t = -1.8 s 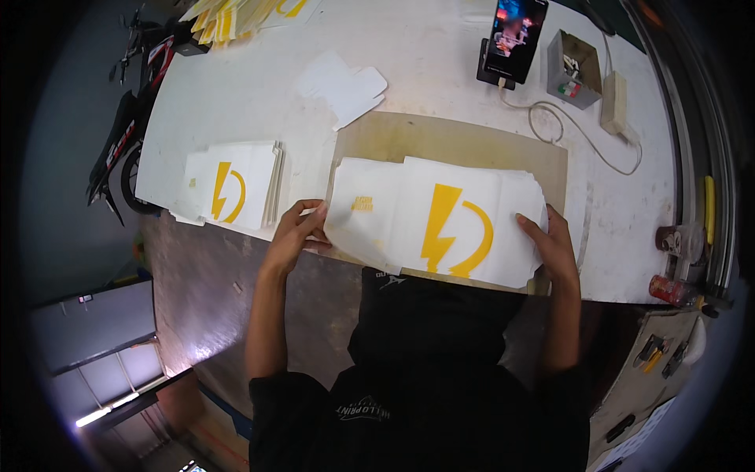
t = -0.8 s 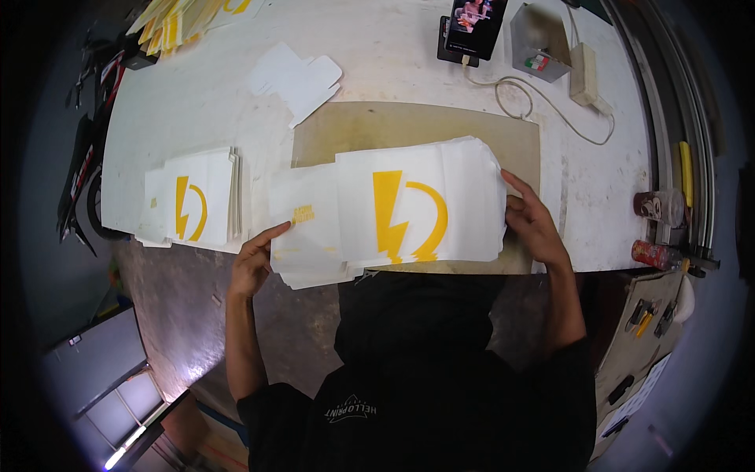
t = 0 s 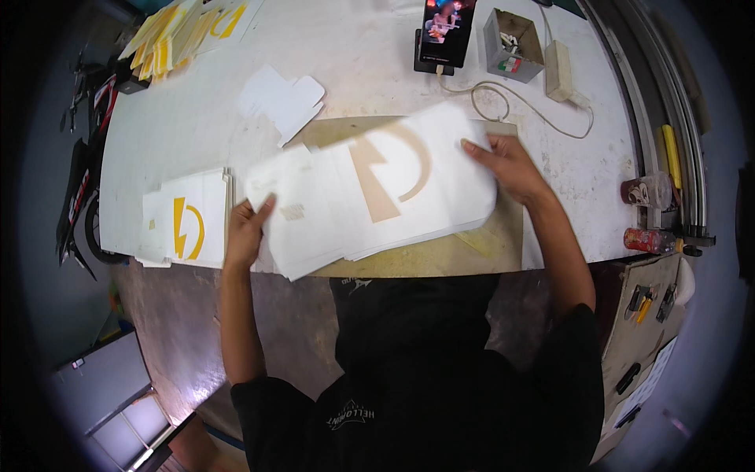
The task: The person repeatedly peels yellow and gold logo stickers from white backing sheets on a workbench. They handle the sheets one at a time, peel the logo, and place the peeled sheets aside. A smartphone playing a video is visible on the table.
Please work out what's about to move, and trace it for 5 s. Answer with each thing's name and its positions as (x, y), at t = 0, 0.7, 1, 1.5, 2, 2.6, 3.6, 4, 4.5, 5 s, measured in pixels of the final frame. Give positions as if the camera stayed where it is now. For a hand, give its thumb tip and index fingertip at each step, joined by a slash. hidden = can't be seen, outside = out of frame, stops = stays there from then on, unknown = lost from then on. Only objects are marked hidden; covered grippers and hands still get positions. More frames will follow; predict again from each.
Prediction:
stack of white die-cut sheets with lightning logo: (372, 189) (364, 207) (372, 204) (363, 194) (355, 202) stops
thin translucent sheet with yellow logo: hidden (509, 193) (557, 230) (572, 210) (572, 280) (387, 319) (117, 254) (160, 234) (184, 222) (177, 223)
left hand: (271, 199)/(278, 196) (278, 205)/(279, 199) (281, 203)/(282, 197) (278, 197)/(276, 191) (552, 351)/(591, 193) (395, 284)/(398, 275) (107, 259)/(101, 242) (173, 238)/(166, 227) (194, 234)/(176, 220) (305, 131)/(289, 113)
right hand: (463, 144)/(461, 154) (577, 159)/(592, 183) (635, 248)/(638, 253) (654, 264)/(657, 256) (654, 264)/(656, 250) (466, 237)/(462, 224) (237, 223)/(225, 228) (236, 256)/(227, 253) (375, 260)/(370, 253) (469, 253)/(471, 245)

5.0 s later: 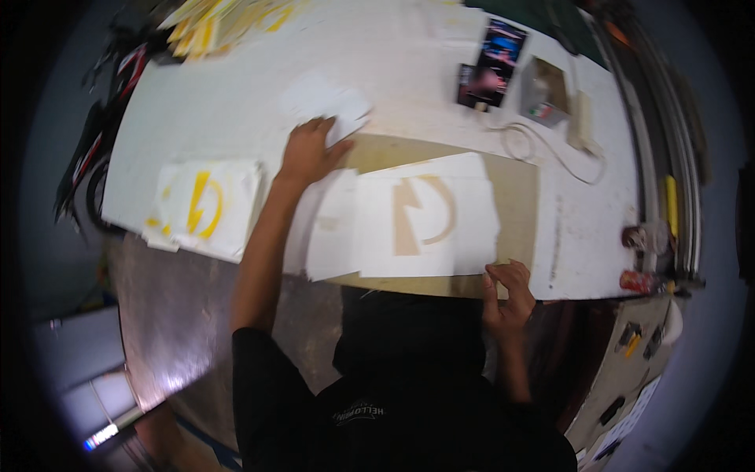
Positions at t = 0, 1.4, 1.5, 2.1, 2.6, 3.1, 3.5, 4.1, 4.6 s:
thin translucent sheet with yellow logo: (203, 205) (203, 205) (203, 205) (192, 203) (186, 204) (185, 202) (187, 200) (194, 198) (182, 203)
small batch of white sheets with yellow logo: hidden hidden hidden hidden hidden hidden hidden (239, 191) (227, 201)
left hand: (345, 138)/(331, 118) (320, 222)/(302, 217) (315, 223)/(294, 216) (241, 221)/(234, 225) (229, 218)/(238, 226) (227, 219)/(238, 225) (227, 219)/(238, 224) (217, 219)/(226, 226) (205, 224)/(207, 228)
right hand: (488, 276)/(491, 269) (479, 210)/(496, 211) (480, 210)/(497, 212) (457, 206)/(475, 191) (265, 215)/(277, 200) (263, 184)/(278, 171) (251, 198)/(249, 172) (234, 211)/(246, 201) (234, 210)/(240, 212)

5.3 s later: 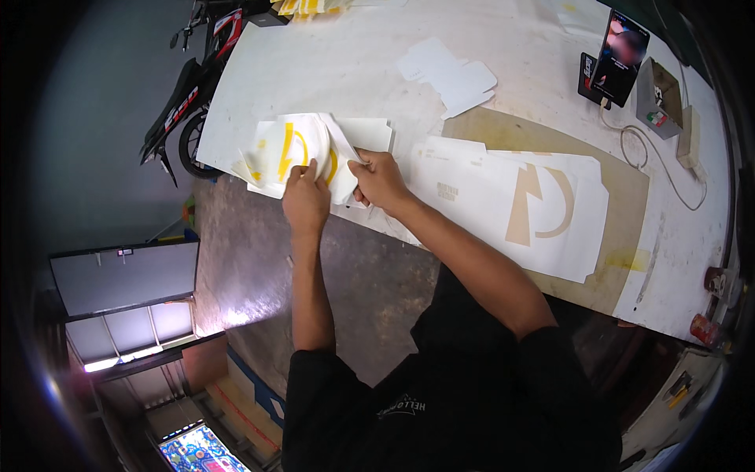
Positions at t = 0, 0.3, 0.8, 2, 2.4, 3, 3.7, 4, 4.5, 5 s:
stack of white die-cut sheets with lightning logo: (510, 206) (510, 206) (510, 206) (510, 206) (510, 206) (510, 209) (499, 204) (503, 204) (505, 207) (526, 203)
thin translucent sheet with yellow logo: (287, 151) (266, 149) (295, 158) (309, 155) stops
small batch of white sheets with yellow logo: (334, 159) (323, 149) (505, 158) (543, 274) (533, 248) (508, 208) hidden hidden hidden hidden
pile of white sheets with yellow logo: (313, 159) (320, 192) (325, 169) (340, 158) stops
left hand: (317, 174)/(312, 161) (282, 172)/(279, 167) (330, 182)/(319, 169) (459, 280)/(464, 267) (444, 225)/(442, 203) (421, 207)/(397, 192) (415, 187)/(412, 185) (435, 190)/(422, 176) (437, 194)/(427, 182) (447, 222)/(453, 199)
right hand: (348, 163)/(341, 159) (359, 147)/(350, 149) (629, 206)/(620, 185) (659, 300)/(654, 270) (658, 281)/(638, 274) (602, 223)/(616, 233) (591, 224)/(604, 218) (593, 222)/(608, 215) (583, 227)/(601, 215) (593, 214)/(618, 189)

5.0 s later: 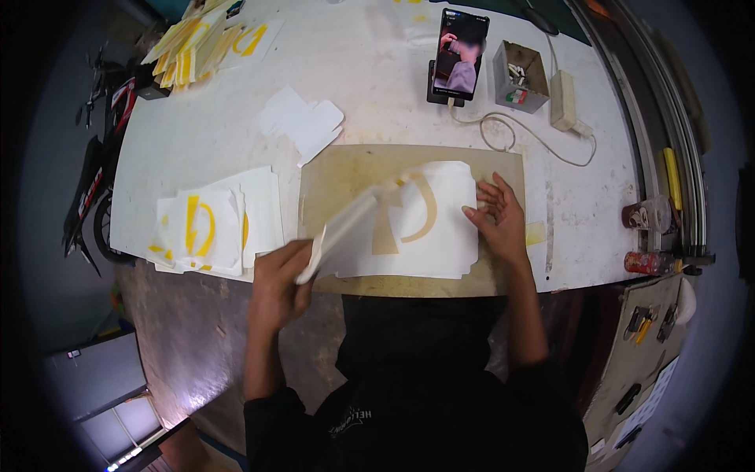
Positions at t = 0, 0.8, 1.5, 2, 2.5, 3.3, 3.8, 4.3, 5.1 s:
stack of white die-cut sheets with lightning logo: (392, 222) (396, 262) (404, 235) (404, 234) (411, 236) stops
left hand: (313, 263)/(310, 242) (303, 245)/(298, 227) (325, 211)/(315, 200) (326, 196)/(333, 191) (347, 234)/(341, 196) (354, 219)/(333, 188) (371, 284)/(389, 244) (358, 221)/(331, 186) (396, 252)/(356, 210)
right hand: (464, 210)/(488, 177) (487, 251)/(479, 235) (480, 218)/(476, 206) (481, 221)/(477, 206) stops

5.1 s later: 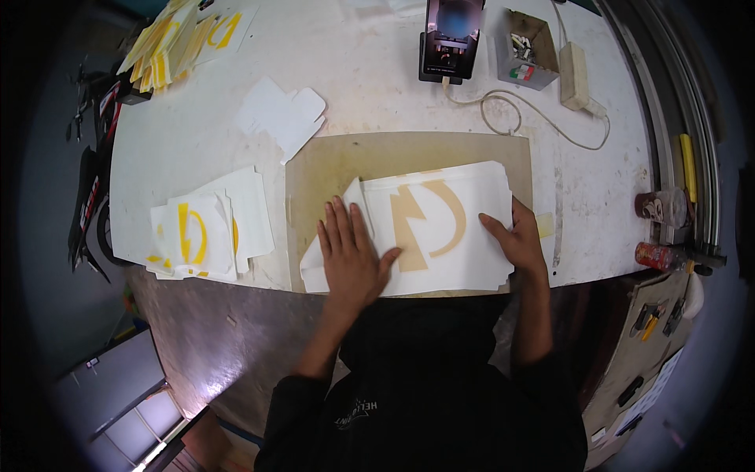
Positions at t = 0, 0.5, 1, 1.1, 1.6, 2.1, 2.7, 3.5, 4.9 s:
left hand: (394, 247)/(349, 206) (337, 198)/(299, 166) (375, 225)/(324, 194) (364, 213)/(316, 185) (333, 175)/(289, 161) (304, 208)/(290, 203) (310, 252)/(309, 219) (340, 244)/(329, 206) (385, 245)/(377, 203)
right hand: (483, 217)/(485, 193) (481, 216)/(485, 193) (484, 215)/(486, 195) (483, 216)/(484, 195) (483, 214)/(485, 192) (484, 215)/(484, 194) (519, 231)/(519, 207) (495, 224)/(495, 198) (491, 228)/(493, 204)

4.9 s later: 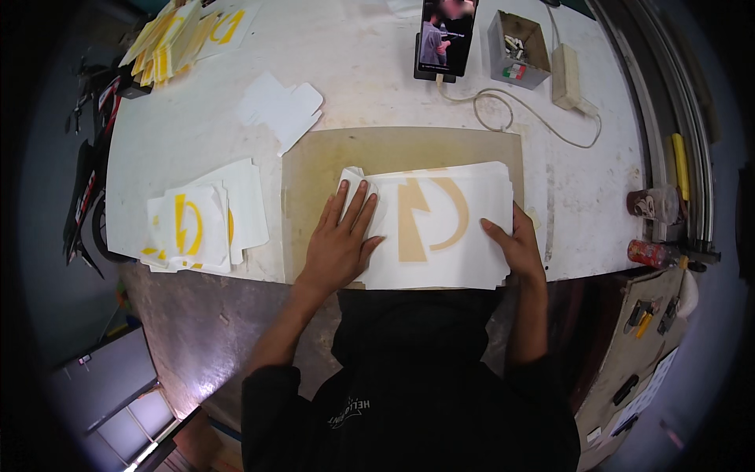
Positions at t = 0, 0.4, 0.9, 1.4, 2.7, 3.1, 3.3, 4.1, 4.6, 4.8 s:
stack of white die-cut sheets with lightning logo: (410, 228) (407, 229) (410, 228) (409, 228) (408, 232) (400, 228) (402, 228) (393, 189) (393, 182) (397, 188)
left hand: (379, 238)/(372, 196) (337, 208)/(309, 175) (362, 224)/(342, 184) (374, 233)/(360, 187) (345, 213)/(313, 176) (309, 199)/(312, 200) (317, 198)/(319, 198) (291, 228)/(272, 206) (289, 221)/(277, 210) (305, 237)/(291, 218)
right hand: (483, 222)/(485, 199) (483, 222)/(485, 198) (483, 222)/(485, 198) (484, 221)/(485, 196) (482, 224)/(486, 198) (486, 218)/(487, 191) (484, 207)/(484, 182) (492, 205)/(503, 182) (495, 189)/(501, 172) (498, 202)/(516, 174)

